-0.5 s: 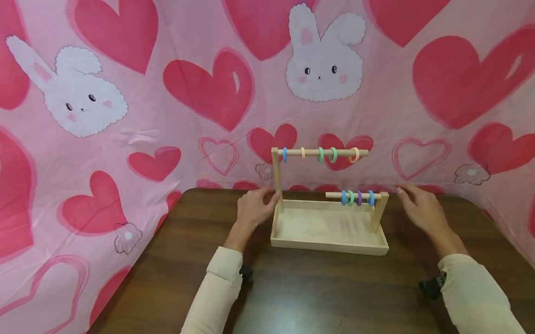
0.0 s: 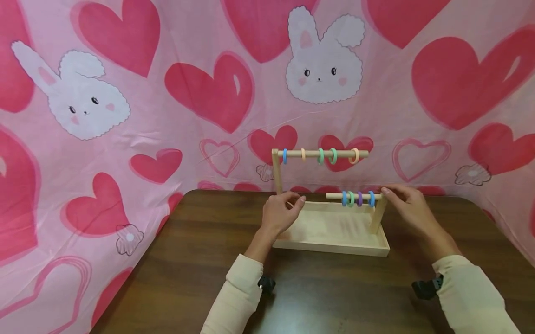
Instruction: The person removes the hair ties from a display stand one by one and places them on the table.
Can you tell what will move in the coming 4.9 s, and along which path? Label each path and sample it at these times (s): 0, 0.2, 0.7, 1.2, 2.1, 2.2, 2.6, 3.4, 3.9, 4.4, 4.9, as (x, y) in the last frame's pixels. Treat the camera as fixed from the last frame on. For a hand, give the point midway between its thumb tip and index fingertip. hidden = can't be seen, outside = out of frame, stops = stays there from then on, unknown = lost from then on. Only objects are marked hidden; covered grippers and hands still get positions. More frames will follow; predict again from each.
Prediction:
blue hair tie: (344, 199) (344, 199) (344, 199) (344, 199) (344, 199) (344, 198) (343, 198) (338, 195) (331, 194) (325, 193) (322, 193)
left hand: (304, 199) (315, 202) (335, 205) (344, 206) (351, 203) (350, 203) (349, 203) (344, 201) (337, 200) (330, 200) (324, 198)

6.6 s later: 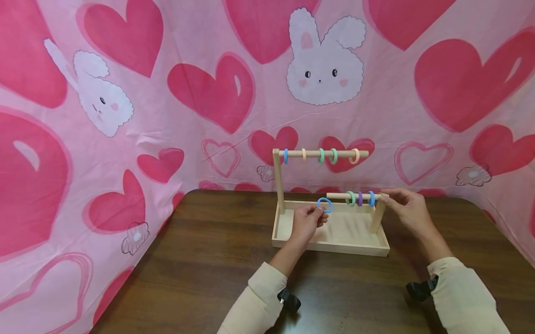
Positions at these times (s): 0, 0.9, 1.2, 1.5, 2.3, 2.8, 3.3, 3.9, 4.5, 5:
blue hair tie: (324, 205) (335, 217) (339, 221) (345, 225) (357, 237) (365, 247) (375, 261) (379, 272) (379, 275) (379, 277)
left hand: (327, 210) (338, 223) (342, 226) (347, 230) (359, 244) (367, 252) (377, 266) (382, 277) stops

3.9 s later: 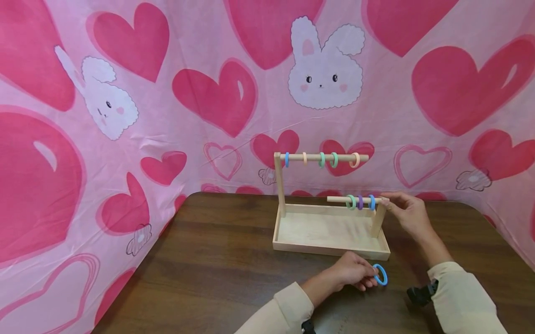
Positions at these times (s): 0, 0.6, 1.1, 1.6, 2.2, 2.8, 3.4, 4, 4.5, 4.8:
left hand: (383, 280) (382, 283) (383, 284) (381, 284) (372, 284) (369, 280) (366, 258) (356, 231) (346, 216) (349, 214)

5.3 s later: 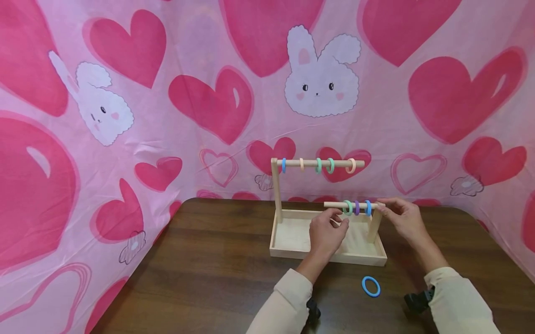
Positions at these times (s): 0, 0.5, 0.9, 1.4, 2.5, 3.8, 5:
light green hair tie: (348, 208) (348, 208) (347, 206) (346, 206) (336, 208) (323, 207) (320, 218)
left hand: (347, 217) (353, 215) (354, 214) (351, 213) (341, 216) (327, 214) (322, 222)

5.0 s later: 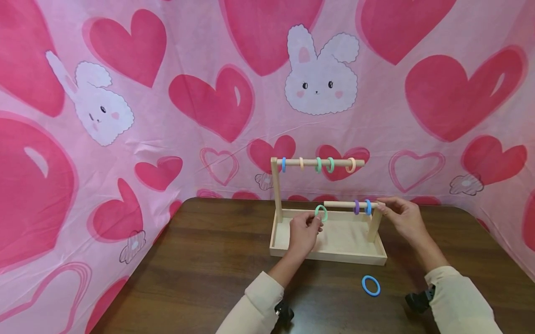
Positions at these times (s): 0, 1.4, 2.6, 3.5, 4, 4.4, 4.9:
light green hair tie: (321, 214) (341, 249) (349, 278) stops
left hand: (323, 218) (342, 254) (350, 284) (347, 288) (342, 280) (341, 278) (344, 259)

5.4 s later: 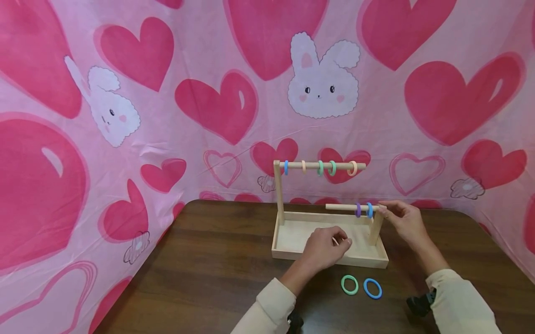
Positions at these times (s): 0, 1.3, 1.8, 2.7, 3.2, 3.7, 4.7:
purple hair tie: (359, 211) (359, 211) (359, 209) (356, 209) (352, 209) (347, 208) (341, 208)
left hand: (352, 243) (356, 218) (361, 216) (360, 216) (355, 216) (352, 215) (343, 214)

